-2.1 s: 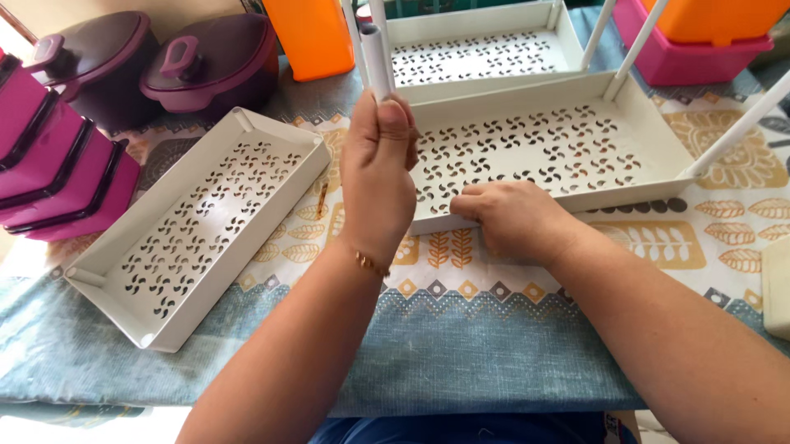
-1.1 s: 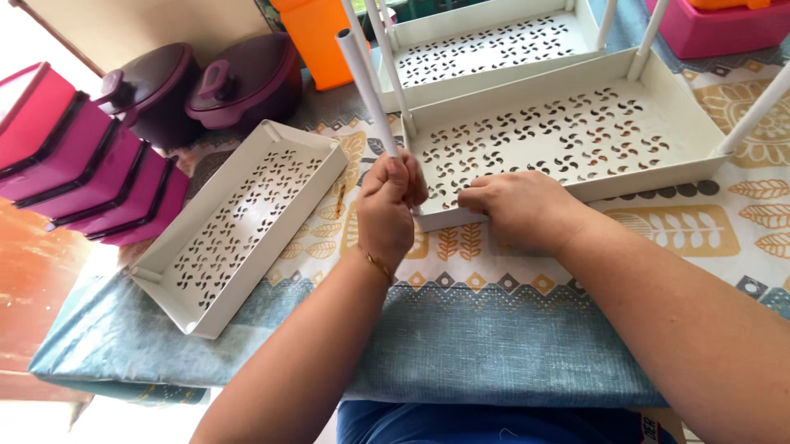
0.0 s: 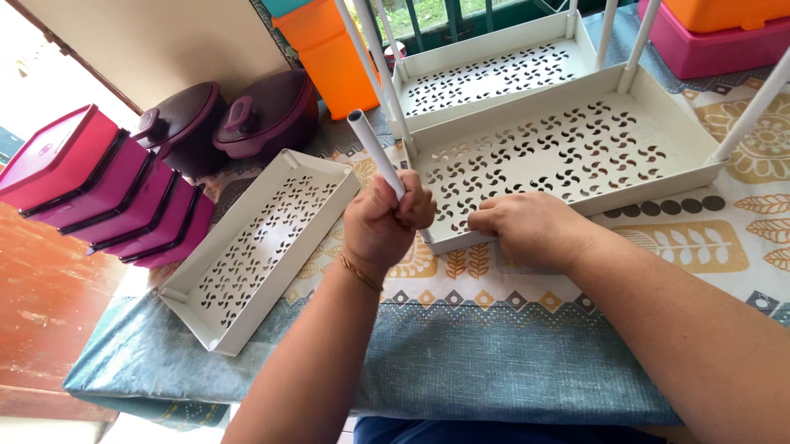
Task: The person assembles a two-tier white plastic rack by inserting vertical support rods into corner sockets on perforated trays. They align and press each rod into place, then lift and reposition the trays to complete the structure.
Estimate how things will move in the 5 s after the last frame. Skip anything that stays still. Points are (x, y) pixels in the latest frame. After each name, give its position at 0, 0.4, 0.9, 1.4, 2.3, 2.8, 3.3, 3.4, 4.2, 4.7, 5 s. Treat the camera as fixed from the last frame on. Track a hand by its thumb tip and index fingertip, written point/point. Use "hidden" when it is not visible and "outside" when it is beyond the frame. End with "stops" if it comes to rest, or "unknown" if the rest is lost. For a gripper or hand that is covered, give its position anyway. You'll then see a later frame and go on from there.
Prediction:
white perforated tray: (259, 249) (259, 249) (259, 249) (259, 249) (243, 245) (173, 193) outside outside outside outside outside
white plastic rod: (391, 176) (390, 169) (388, 165) (387, 166) (315, 206) stops
white plastic rod: (755, 109) (755, 109) (755, 109) (755, 109) (755, 109) (755, 109) (755, 109) (755, 109) (679, 94) (675, 93) (672, 93)
left hand: (375, 168)/(401, 212) (391, 167)/(416, 174) (375, 155)/(404, 174) (373, 161)/(400, 188) (281, 251)/(282, 247) (181, 214)/(181, 198) outside outside outside outside outside
right hand: (503, 239)/(483, 235) (506, 245)/(479, 235) (501, 241)/(475, 236) (499, 242)/(479, 237) (474, 255)/(454, 227) (468, 248)/(454, 240) (468, 219)/(429, 206) (539, 166)/(540, 142) (669, 91)/(688, 60) (665, 95)/(691, 67) (663, 98)/(693, 66)

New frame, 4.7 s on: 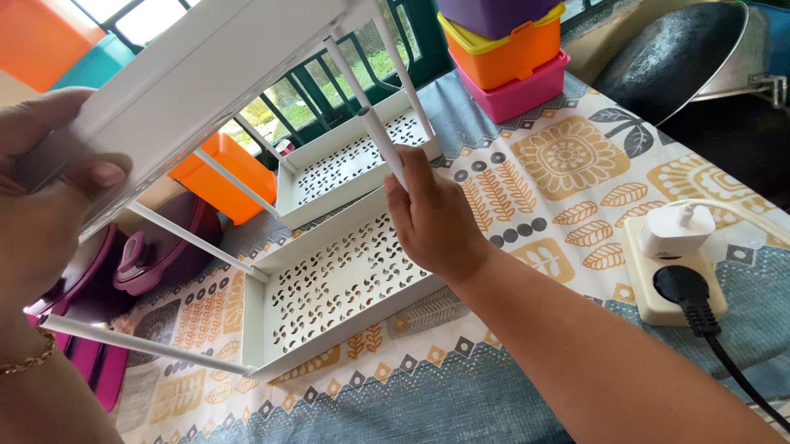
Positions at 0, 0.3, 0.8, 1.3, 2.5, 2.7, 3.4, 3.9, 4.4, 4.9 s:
white perforated tray: (197, 92) (197, 97) (206, 119) (214, 142) (224, 168) (226, 159) (234, 157) (256, 171) (233, 173) (173, 235)
white perforated tray with rods: (346, 284) (346, 284) (346, 284) (346, 284) (346, 284) (346, 284) (346, 284) (346, 284) (332, 290) (329, 301)
white plastic rod: (146, 347) (146, 347) (146, 347) (146, 347) (146, 347) (146, 347) (146, 347) (146, 347) (233, 335) hidden
white plastic rod: (399, 175) (397, 175) (395, 175) (399, 173) (345, 243) (342, 237) (343, 236) (352, 240) (340, 267) (253, 363)
left hand: (121, 155)/(105, 103) (129, 162)/(98, 115) (134, 195)/(130, 157) (145, 203)/(147, 167) (216, 256)/(150, 167) (260, 239)/(190, 139) (255, 217)/(210, 131) (266, 236)/(240, 165) (270, 241)/(228, 179) (265, 257)/(218, 186)
right hand: (387, 181)/(393, 158) (388, 182)/(395, 157) (390, 173)/(388, 154) (391, 172)/(389, 161) (335, 248)/(337, 243) (332, 243)/(333, 232) (336, 239)/(334, 229) (343, 241)/(343, 237) (327, 275)/(328, 266) (366, 186)/(376, 177)

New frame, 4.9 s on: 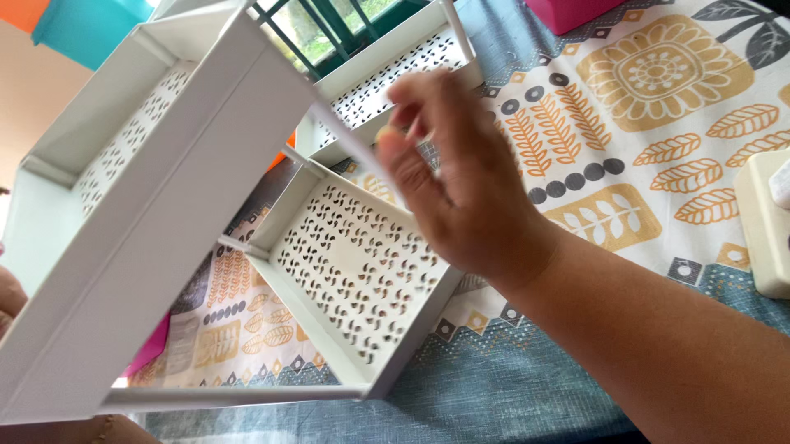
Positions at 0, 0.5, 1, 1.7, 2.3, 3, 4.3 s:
white perforated tray: (136, 210) (93, 222) (121, 194) outside (79, 233) (101, 144) (38, 117)
white perforated tray with rods: (352, 265) (315, 290) (307, 289) (275, 298) (301, 297) (312, 253) (309, 242)
white plastic rod: hidden hidden hidden hidden hidden (87, 355) (10, 335)
white plastic rod: (235, 397) (186, 407) (244, 394) hidden hidden (358, 162) (334, 215)
left hand: (251, 237)/(150, 146) (228, 277)/(107, 177) (194, 260)/(65, 173) (168, 255)/(61, 213) outside outside (287, 171)/(112, 66)
right hand: (381, 128)/(395, 112) (317, 258)/(306, 228) (309, 272)/(293, 226) (287, 309)/(271, 260) (338, 130)/(339, 93) (345, 160)/(331, 151) (337, 222)/(326, 207)

